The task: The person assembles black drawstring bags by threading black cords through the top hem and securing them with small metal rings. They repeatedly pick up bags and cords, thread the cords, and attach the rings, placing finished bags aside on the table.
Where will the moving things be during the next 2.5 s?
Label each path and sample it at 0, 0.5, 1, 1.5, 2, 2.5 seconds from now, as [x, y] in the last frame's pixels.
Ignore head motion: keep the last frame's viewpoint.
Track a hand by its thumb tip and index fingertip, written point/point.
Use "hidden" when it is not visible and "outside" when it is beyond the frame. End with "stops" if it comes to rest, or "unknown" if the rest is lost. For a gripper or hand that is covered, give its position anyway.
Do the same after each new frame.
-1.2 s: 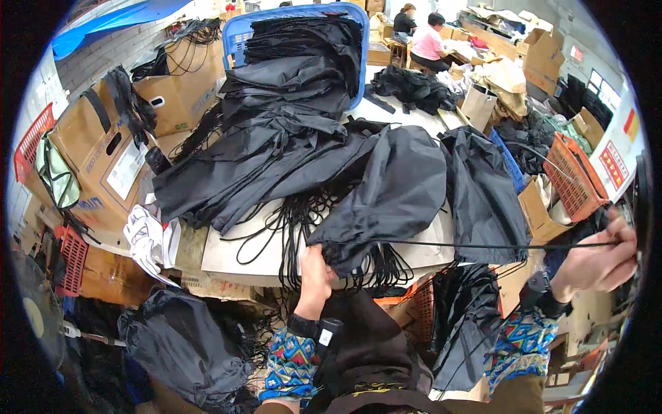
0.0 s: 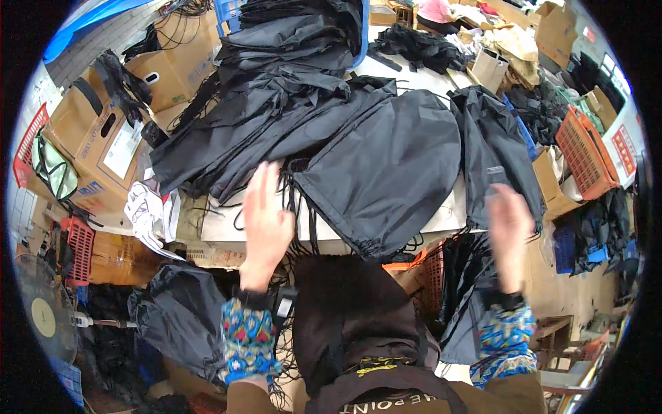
black drawstring bag: [385, 171] [314, 127] [293, 132] stops
black cord: hidden hidden [413, 233] [392, 268] [365, 274] [363, 259]
thin metal threading needle: [495, 176] [390, 178] [453, 214] [436, 234] [431, 276] [406, 264]
left hand: [281, 208]/[272, 165] [244, 195]/[239, 185] [399, 246]/[397, 235] [360, 286]/[367, 286] [325, 254]/[340, 247] [336, 263]/[343, 257]
right hand: [495, 199]/[496, 189] [388, 204]/[397, 181] [422, 236]/[423, 237] [407, 249]/[410, 250] [393, 288]/[400, 286] [389, 278]/[381, 272]

